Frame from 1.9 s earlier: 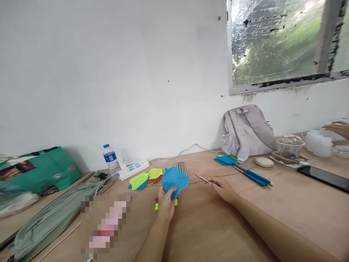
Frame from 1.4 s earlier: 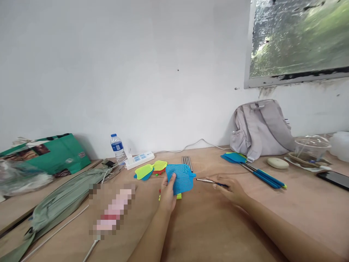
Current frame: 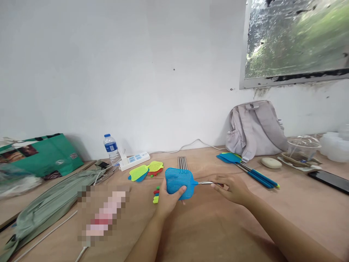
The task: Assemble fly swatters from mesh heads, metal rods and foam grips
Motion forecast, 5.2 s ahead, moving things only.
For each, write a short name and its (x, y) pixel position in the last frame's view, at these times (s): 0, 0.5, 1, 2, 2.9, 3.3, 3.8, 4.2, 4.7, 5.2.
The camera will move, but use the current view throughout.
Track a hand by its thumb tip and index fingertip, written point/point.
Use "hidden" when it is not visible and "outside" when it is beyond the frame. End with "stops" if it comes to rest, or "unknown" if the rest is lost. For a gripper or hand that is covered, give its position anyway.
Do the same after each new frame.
blue mesh swatter head: (180, 183) (178, 171) (165, 156) (160, 149) (163, 157) (161, 156) (168, 153) (178, 151) (202, 150) (189, 156)
telescopic metal rod with blue grip: (213, 183) (208, 181) (193, 172) (192, 167) (196, 165) (196, 166) (198, 171) (194, 176) (192, 178) (186, 197)
left hand: (186, 186)/(177, 176) (165, 181)/(172, 180) (176, 157)/(177, 163) (173, 148)/(175, 157) (172, 153)/(179, 153) (175, 151)/(181, 155) (181, 152)/(190, 158) (189, 155)/(195, 162) (193, 179)/(192, 183) (187, 188)/(188, 198)
right hand: (213, 185)/(211, 187) (207, 183)/(201, 182) (194, 174)/(193, 181) (195, 172)/(189, 171) (200, 169)/(195, 169) (201, 171)/(198, 173) (198, 172)/(200, 182) (192, 173)/(193, 187) (190, 173)/(191, 177) (186, 170)/(185, 180)

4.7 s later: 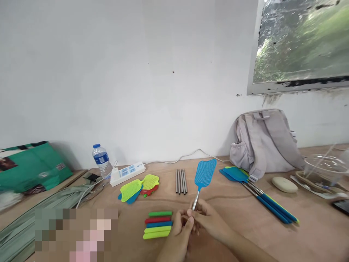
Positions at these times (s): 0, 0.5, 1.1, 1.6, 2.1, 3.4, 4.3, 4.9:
blue mesh swatter head: (205, 173) (189, 182) (192, 173) (200, 170) (181, 146) (151, 200) (171, 197) (171, 223)
telescopic metal rod with blue grip: (193, 213) (184, 243) (183, 232) (179, 231) (209, 208) (221, 214) (243, 207) (243, 208)
left hand: (193, 215)/(192, 218) (185, 229)/(187, 239) (184, 224)/(183, 242) unknown
right hand: (190, 210)/(191, 209) (185, 205)/(183, 215) (188, 190)/(186, 197) (192, 181)/(193, 186) (186, 164)/(186, 172) (181, 207)/(171, 203) (199, 204)/(192, 201) (200, 220)/(200, 221)

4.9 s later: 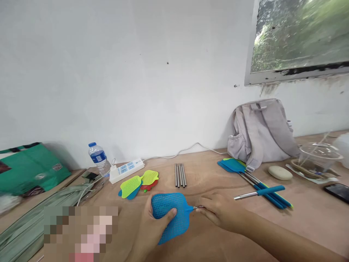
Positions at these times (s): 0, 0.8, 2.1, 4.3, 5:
blue mesh swatter head: (171, 215) (171, 207) (163, 200) hidden (119, 192)
telescopic metal rod with blue grip: (240, 197) (238, 190) hidden (208, 196) (216, 194)
left hand: (175, 207)/(163, 195) (174, 197)/(161, 185) (166, 193)/(152, 177) unknown
right hand: (199, 211)/(199, 212) (197, 202)/(194, 202) unknown

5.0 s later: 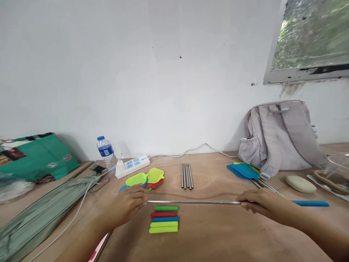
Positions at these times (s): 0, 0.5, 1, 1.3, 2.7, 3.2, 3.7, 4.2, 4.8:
blue mesh swatter head: (125, 189) (121, 187) (116, 179) (112, 174) hidden (144, 192) (145, 229) (127, 226) (109, 223)
telescopic metal rod with blue grip: (229, 202) (225, 198) (232, 180) (228, 183) (233, 198) (266, 220) (260, 222) (263, 233) (241, 216)
right hand: (243, 205)/(239, 210) (240, 200)/(239, 203) (250, 181)/(248, 184) (254, 185)/(241, 183) (248, 199)/(244, 200) (195, 209)/(189, 207) (195, 228)/(194, 229) (186, 239)/(188, 240) (244, 218)/(245, 219)

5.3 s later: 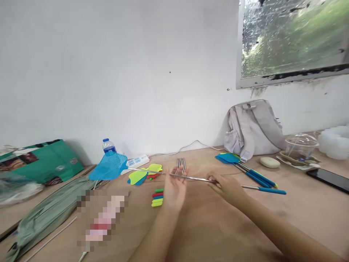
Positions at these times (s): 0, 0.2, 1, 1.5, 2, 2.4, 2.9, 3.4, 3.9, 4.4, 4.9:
blue mesh swatter head: (109, 167) (110, 182) (97, 173) (94, 171) (81, 188) (83, 182) (91, 177) (90, 176) (86, 175) (84, 175) (76, 198)
telescopic metal rod with blue grip: (206, 180) (205, 189) (192, 188) (190, 187) (177, 184) (177, 184) (181, 188) (185, 188) (182, 188) (181, 188) (176, 181)
left hand: (169, 170)/(175, 173) (165, 174)/(171, 186) (156, 173)/(161, 186) (153, 172)/(158, 186) (139, 176)/(144, 187) (139, 175)/(142, 186) (139, 174)/(142, 185) (139, 173)/(143, 184) (136, 173)/(140, 185) (134, 173)/(137, 185) (133, 178)/(138, 188)
right hand: (209, 183)/(208, 181) (204, 190)/(204, 189) (207, 191)/(209, 198) (211, 193)/(212, 199) (222, 187)/(219, 185) (223, 191)/(229, 196) (228, 196)/(236, 205) (231, 192)/(244, 204) (231, 192)/(246, 202) (231, 193)/(246, 204) (224, 177)/(222, 175)

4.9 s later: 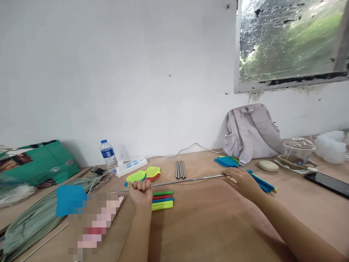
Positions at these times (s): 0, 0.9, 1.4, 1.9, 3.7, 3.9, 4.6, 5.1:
blue mesh swatter head: (71, 199) (67, 184) (87, 179) (92, 196) (108, 189) (106, 192) (129, 187) (145, 184)
telescopic metal rod with blue grip: (174, 183) (176, 182) (191, 178) (197, 181) (199, 183) (199, 185) (200, 188) (201, 199)
left hand: (131, 180)/(136, 191) (136, 173)/(140, 186) (144, 171)/(149, 170) (122, 182)/(121, 192) unknown
right hand: (223, 179)/(222, 177) (237, 187)/(239, 188) (241, 178)/(245, 183) (246, 177)/(254, 181) (244, 182)/(252, 187) (241, 182)/(250, 188) (230, 191)/(236, 195) (219, 208)/(221, 211)

